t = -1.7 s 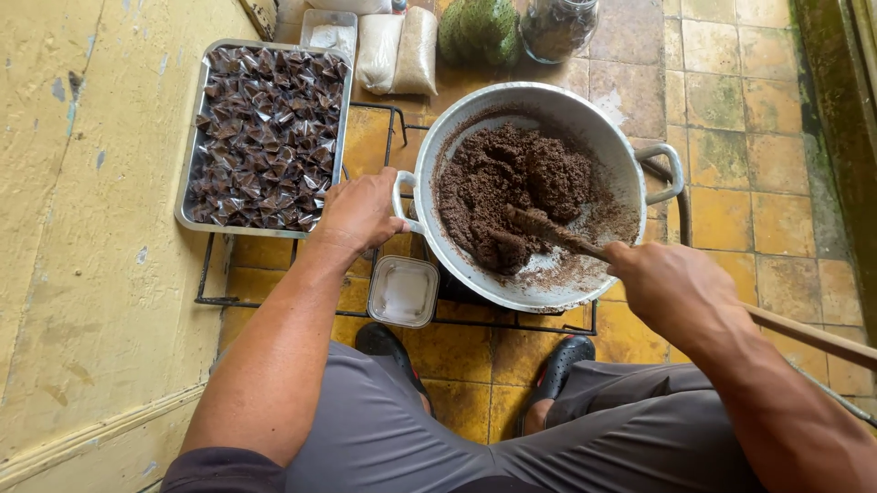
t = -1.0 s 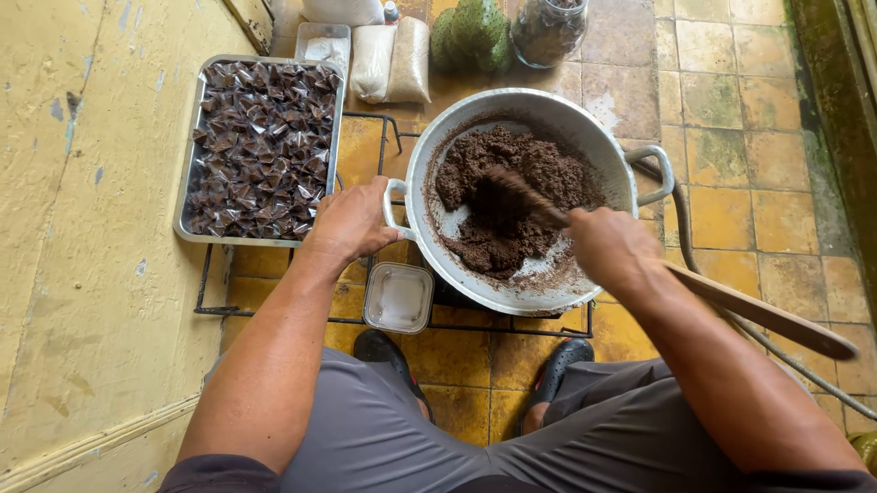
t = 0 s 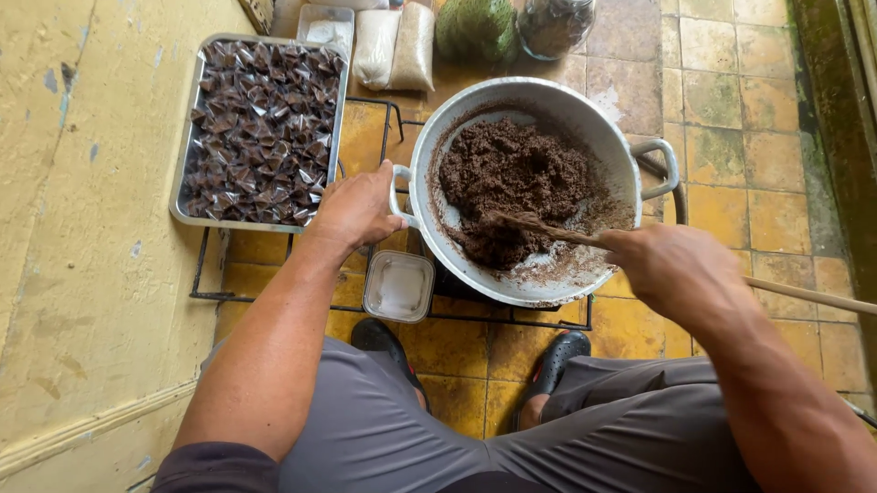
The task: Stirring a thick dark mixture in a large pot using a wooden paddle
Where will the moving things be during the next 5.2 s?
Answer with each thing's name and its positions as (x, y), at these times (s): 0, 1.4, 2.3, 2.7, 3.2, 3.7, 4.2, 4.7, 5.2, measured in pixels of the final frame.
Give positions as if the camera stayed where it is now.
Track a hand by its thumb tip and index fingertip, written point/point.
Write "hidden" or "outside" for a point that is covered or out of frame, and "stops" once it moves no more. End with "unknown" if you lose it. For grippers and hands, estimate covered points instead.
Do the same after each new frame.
long wooden paddle: (595, 241) (589, 183) (662, 313) (645, 298) (594, 286) (582, 309) (642, 249) (700, 295) (630, 282)
left hand: (406, 225)/(388, 161) (401, 219)/(385, 185) (401, 220)/(390, 185) stops
right hand: (620, 259)/(598, 237) (607, 196)/(600, 192) (571, 287)/(553, 273) (560, 261)/(544, 255) (515, 216)/(513, 211) (507, 226)/(508, 227) (567, 184)/(568, 190) (595, 260)/(583, 246) (559, 261)/(548, 250)

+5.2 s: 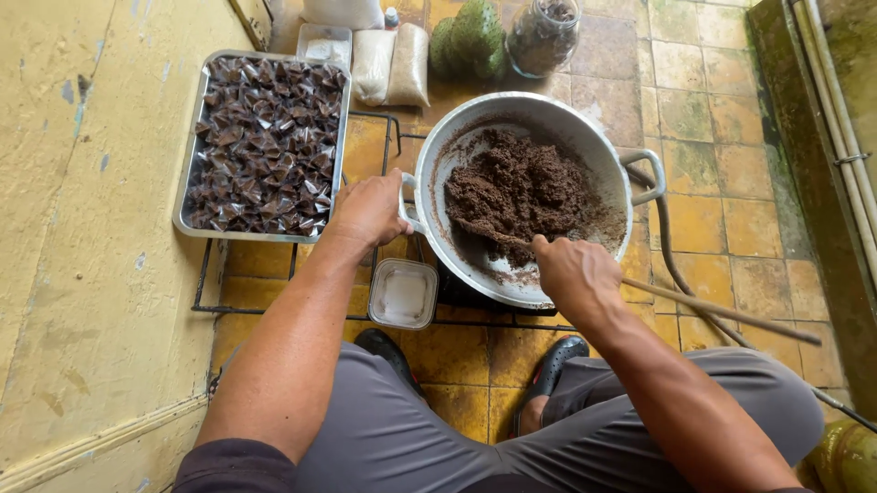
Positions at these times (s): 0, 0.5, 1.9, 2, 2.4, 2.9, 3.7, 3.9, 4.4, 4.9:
long wooden paddle: (629, 281) (677, 296) (720, 236) (719, 232) (715, 246) (708, 304) (748, 297) (771, 290) (676, 273) (649, 302)
right hand: (561, 262)/(549, 253) (596, 285)/(583, 280) (648, 226)/(643, 227) (645, 219)/(638, 217) (621, 220)/(617, 227) (625, 289)/(622, 298) (617, 235)/(619, 255) (637, 211)/(642, 238) (598, 244)/(595, 245) (570, 285)/(567, 283)

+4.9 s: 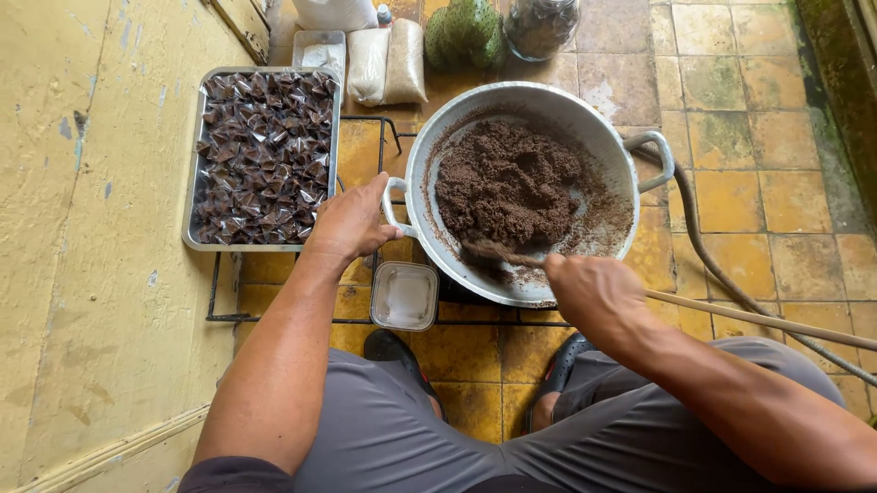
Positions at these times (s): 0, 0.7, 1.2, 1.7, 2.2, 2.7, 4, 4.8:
long wooden paddle: (655, 294) (740, 258) (633, 230) (677, 222) (656, 265) (671, 290) (682, 274) (660, 247)
left hand: (403, 234)/(384, 182) (401, 238)/(391, 196) (401, 233)/(382, 199) (401, 235)/(381, 196) (403, 235)/(381, 193) (401, 235)/(380, 184) (397, 233)/(376, 221) (390, 227)/(373, 225)
right hand: (571, 280)/(569, 278) (627, 206)/(629, 208) (559, 205)/(559, 208) (592, 202)/(585, 201) (577, 251)/(570, 247) (585, 283)/(582, 278) (590, 231)/(591, 228) (579, 219)/(576, 214)

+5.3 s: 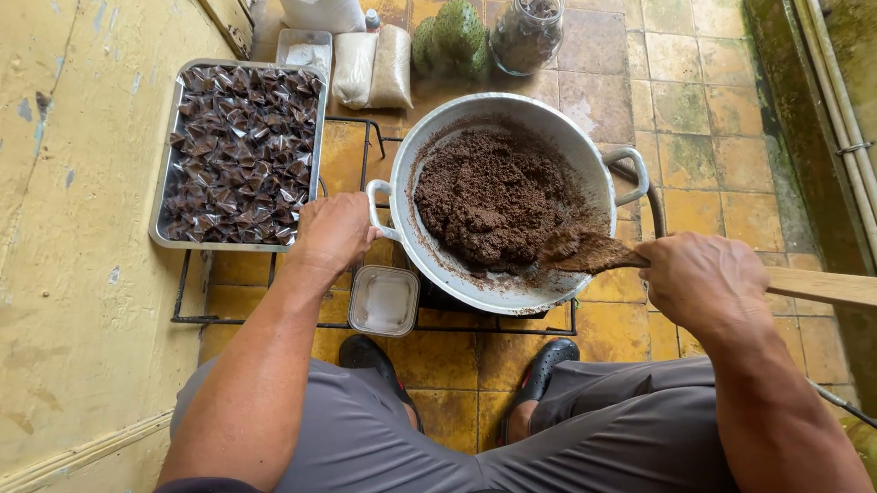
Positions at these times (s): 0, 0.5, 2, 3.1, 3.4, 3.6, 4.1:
long wooden paddle: (773, 279) (663, 247) (707, 241) (717, 233) (660, 241) (677, 237) (756, 280)
left hand: (376, 233)/(359, 222) (378, 232)/(359, 224) (379, 233)/(359, 223) (380, 234)/(362, 224) (381, 235)/(360, 214) (381, 235)/(362, 208) (378, 235)/(364, 201)
right hand: (659, 267)/(654, 285) (592, 225)/(591, 224) (612, 215)/(599, 213) (583, 197)/(590, 194) (562, 222)/(563, 224) (582, 210)/(586, 211) (666, 246)/(666, 269)

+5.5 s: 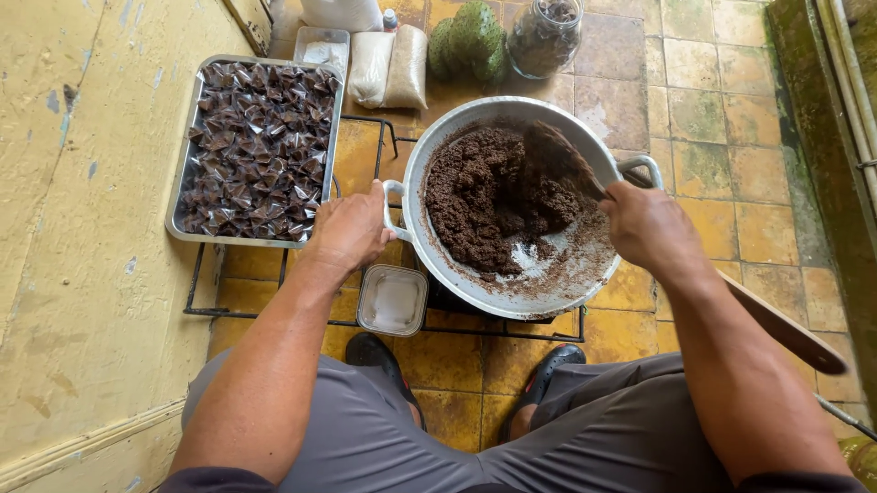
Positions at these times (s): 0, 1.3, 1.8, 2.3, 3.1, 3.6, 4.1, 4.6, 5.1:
long wooden paddle: (724, 282) (625, 282) (707, 296) (671, 275) (669, 235) (659, 277) (649, 304) (648, 268) (714, 252)
left hand: (393, 234)/(373, 187) (395, 230)/(380, 204) (396, 232)/(378, 204) (395, 237)/(379, 209) (396, 243)/(377, 196) (397, 238)/(378, 192) (406, 239)/(377, 180) (404, 239)/(382, 188) (397, 240)/(372, 213)
right hand: (606, 201)/(608, 212) (556, 263)/(553, 253) (599, 236)/(597, 238) (582, 221)/(581, 223) (585, 192)/(584, 196) (571, 250)/(564, 242) (551, 273)/(538, 262) (564, 227)/(555, 222) (617, 200)/(618, 201)

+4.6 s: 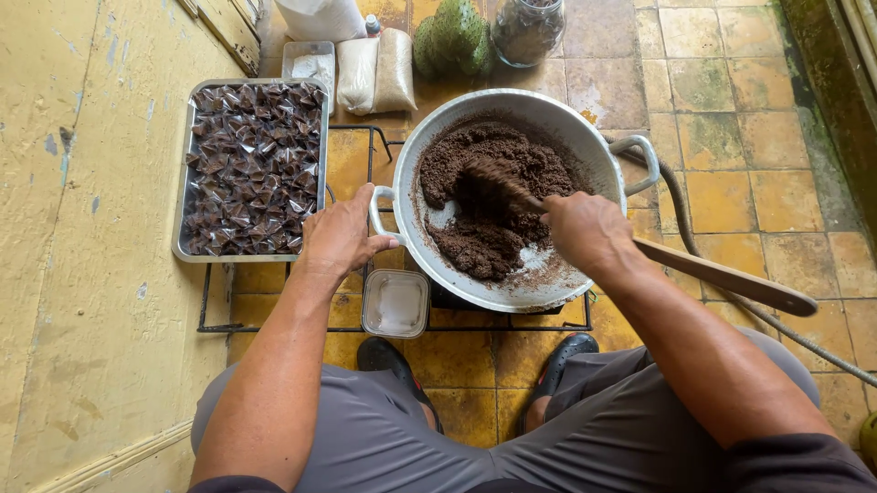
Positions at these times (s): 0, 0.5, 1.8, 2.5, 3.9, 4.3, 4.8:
long wooden paddle: (645, 249) (712, 226) (645, 261) (659, 280) (684, 284) (745, 255) (738, 250)
left hand: (397, 242)/(371, 193) (392, 243)/(365, 219) (390, 241)/(366, 218) (395, 242)/(375, 208) (390, 239)/(368, 191) (380, 234)/(370, 199) (379, 235)/(372, 203)
right hand: (556, 215)/(548, 211) (607, 182)/(609, 183) (557, 251)/(547, 248) (575, 274)/(567, 263) (572, 240)/(583, 254) (625, 214)/(635, 224) (601, 196)/(606, 197)

